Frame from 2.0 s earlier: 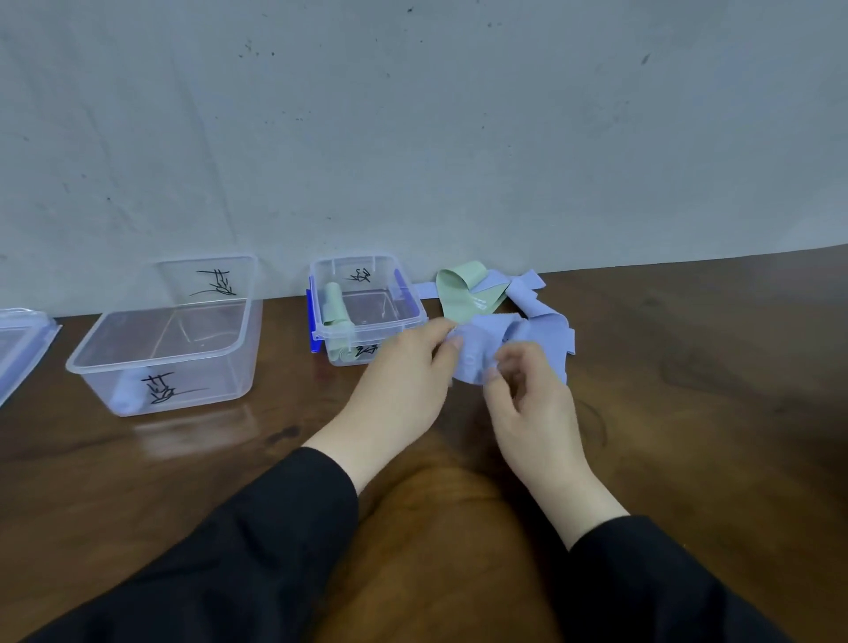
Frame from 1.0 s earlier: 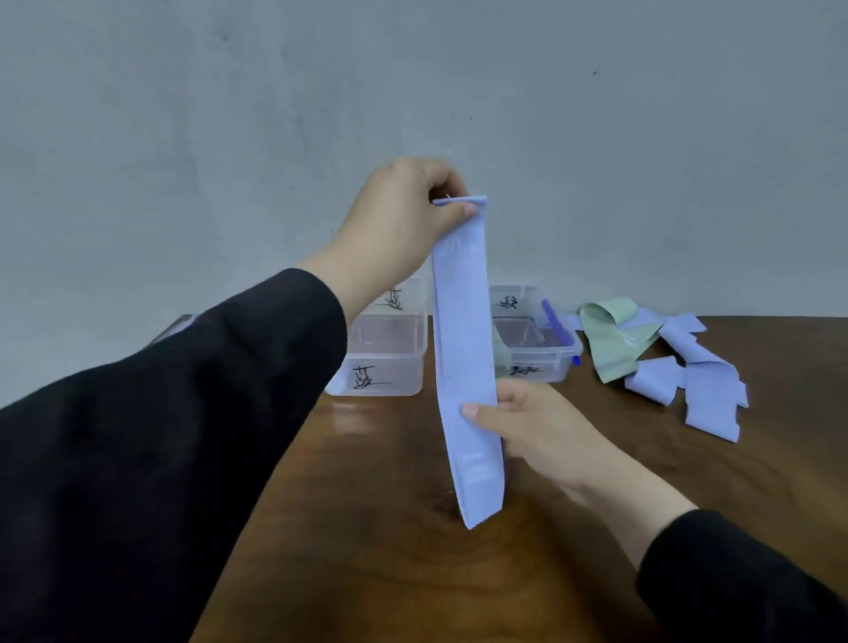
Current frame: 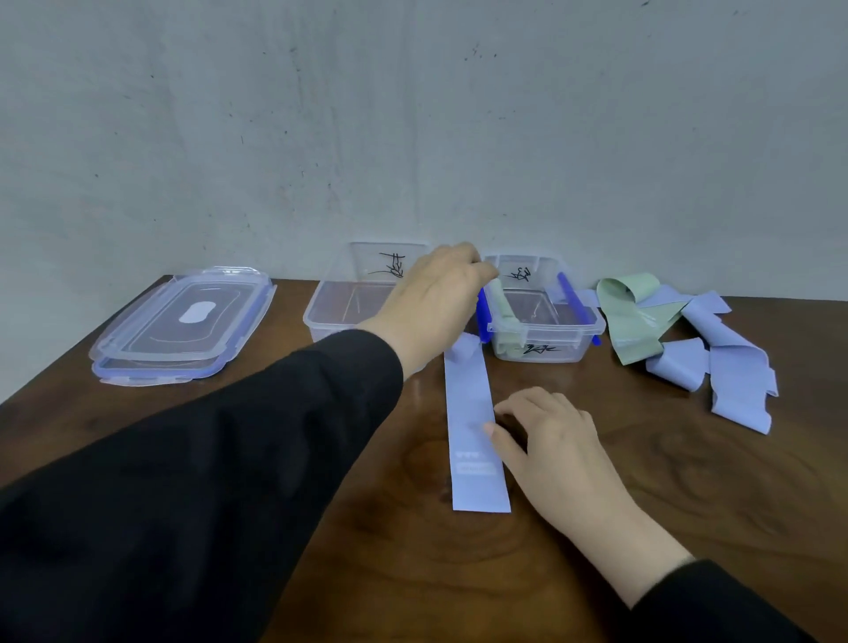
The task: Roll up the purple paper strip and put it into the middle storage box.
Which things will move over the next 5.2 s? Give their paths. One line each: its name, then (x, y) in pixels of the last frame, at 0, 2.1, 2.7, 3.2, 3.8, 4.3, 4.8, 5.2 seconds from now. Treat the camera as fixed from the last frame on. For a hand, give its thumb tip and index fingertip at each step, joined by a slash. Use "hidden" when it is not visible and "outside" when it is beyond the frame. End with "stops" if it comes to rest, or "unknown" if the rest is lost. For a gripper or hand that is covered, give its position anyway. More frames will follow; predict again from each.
purple paper strip marked 20 LB: (472, 414) hidden (461, 398) stops

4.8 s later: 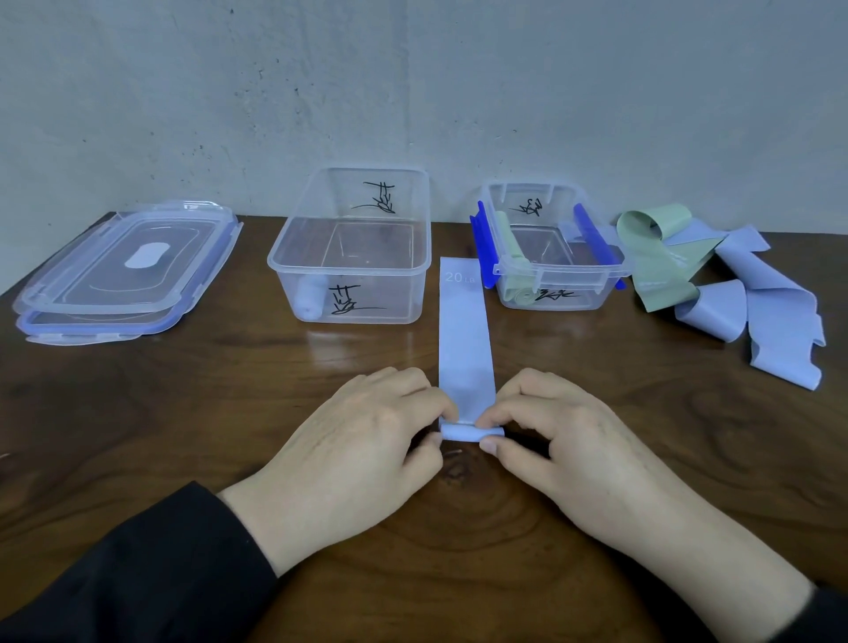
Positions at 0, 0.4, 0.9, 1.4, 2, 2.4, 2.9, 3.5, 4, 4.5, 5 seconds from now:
purple paper strip marked 20 LB: (466, 355) (463, 357) (463, 359) (463, 358) (463, 357) (463, 362) (462, 364) (461, 366) (461, 367) stops

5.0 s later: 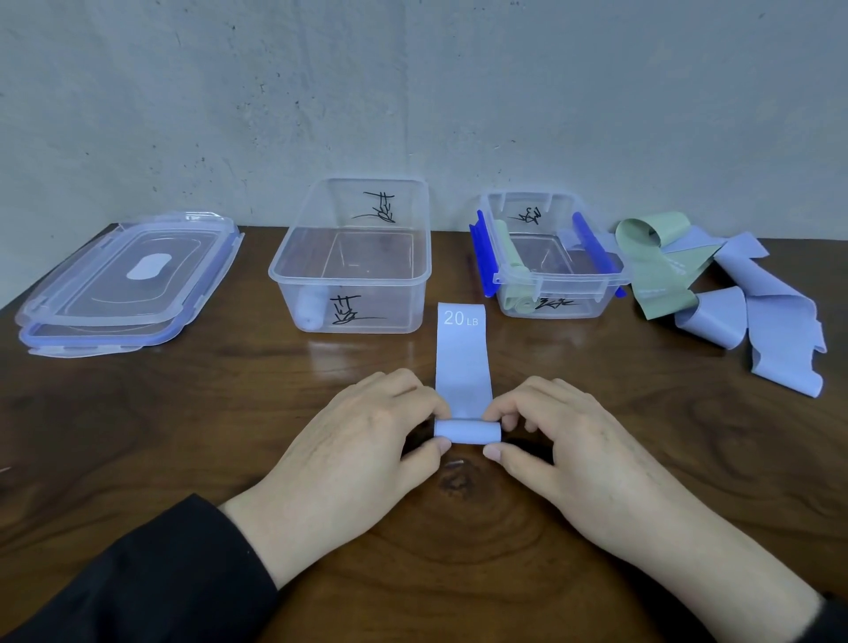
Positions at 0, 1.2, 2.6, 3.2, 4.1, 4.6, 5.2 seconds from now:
purple paper strip marked 20 LB: (464, 383) (464, 392) (466, 403) (469, 409) (469, 418) (469, 423) (469, 426)

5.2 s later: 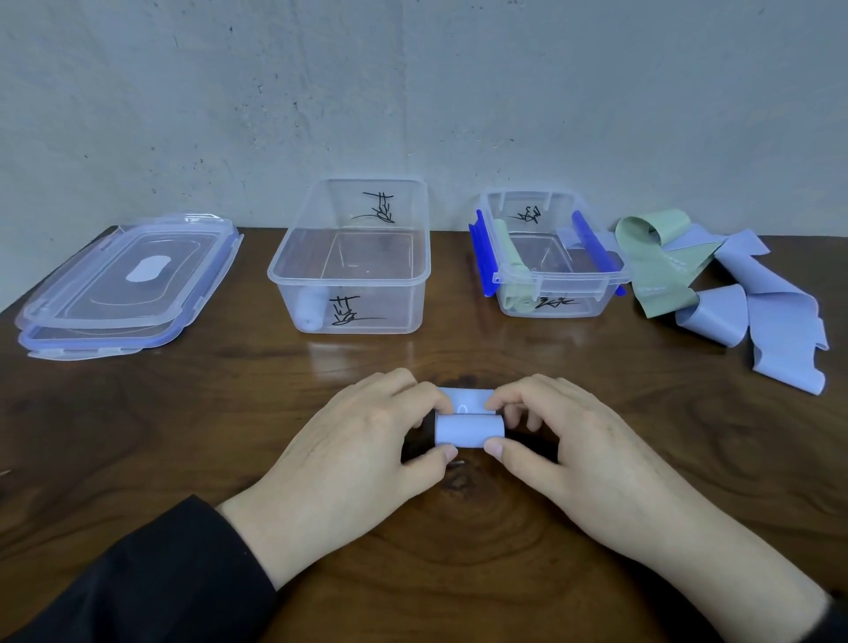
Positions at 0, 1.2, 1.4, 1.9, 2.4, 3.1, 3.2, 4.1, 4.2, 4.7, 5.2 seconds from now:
purple paper strip marked 20 LB: (469, 426) (466, 386) (468, 376) (424, 354) (342, 242) (326, 278) (330, 278) (325, 269) stops
purple paper strip marked 20 LB: (783, 312) (783, 312) (783, 312) (783, 312) (783, 312) (783, 312) (783, 312) (783, 312) (783, 312) (783, 312) (809, 316)
left hand: (458, 447)/(455, 422) (468, 401)/(461, 369) (455, 389)/(461, 352) (412, 342)/(431, 303) (240, 246)/(250, 228) (271, 244)/(282, 225) (274, 246)/(287, 227) (266, 240)/(278, 221) (263, 239)/(269, 214) (357, 271)/(348, 329) (687, 383)/(669, 393)
right hand: (491, 449)/(484, 425) (472, 409)/(472, 373) (472, 392)/(468, 369) (423, 359)/(413, 342) (344, 245)/(367, 250) (323, 265)/(336, 272) (322, 267)/(341, 274) (318, 256)/(340, 268) (332, 221)/(349, 242) (473, 321)/(509, 381) (759, 377)/(768, 363)

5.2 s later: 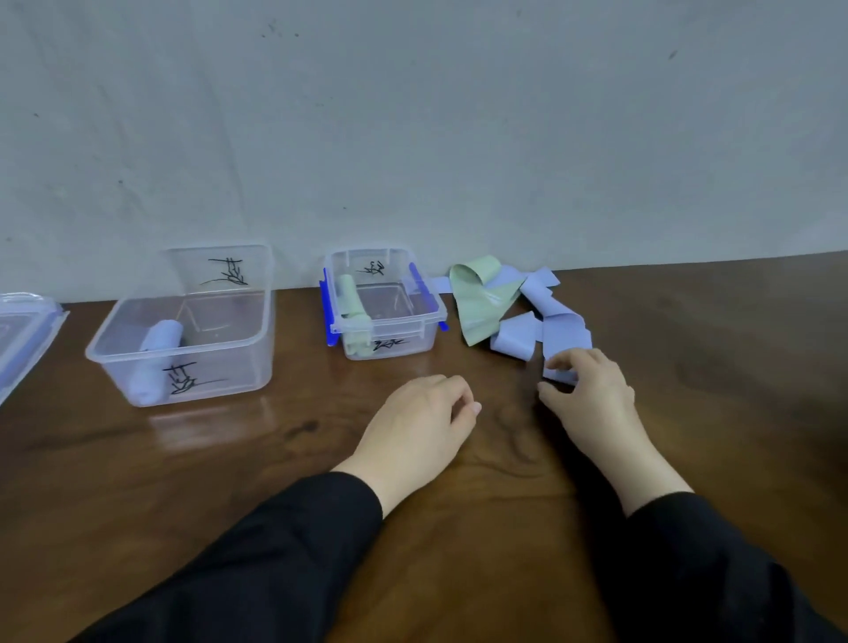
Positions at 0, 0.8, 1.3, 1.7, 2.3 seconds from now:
purple paper strip marked 20 LB: (563, 331) (568, 342) (451, 269) (292, 397) (292, 486)
left hand: (478, 397)/(471, 407) (552, 331)/(554, 332) (424, 82)/(427, 95) (265, 203)/(271, 209) (269, 443)/(280, 407)
right hand: (541, 382)/(545, 370) (564, 331)/(582, 311) (446, 362)/(459, 395) (292, 480)/(331, 513) (304, 448)/(319, 393)

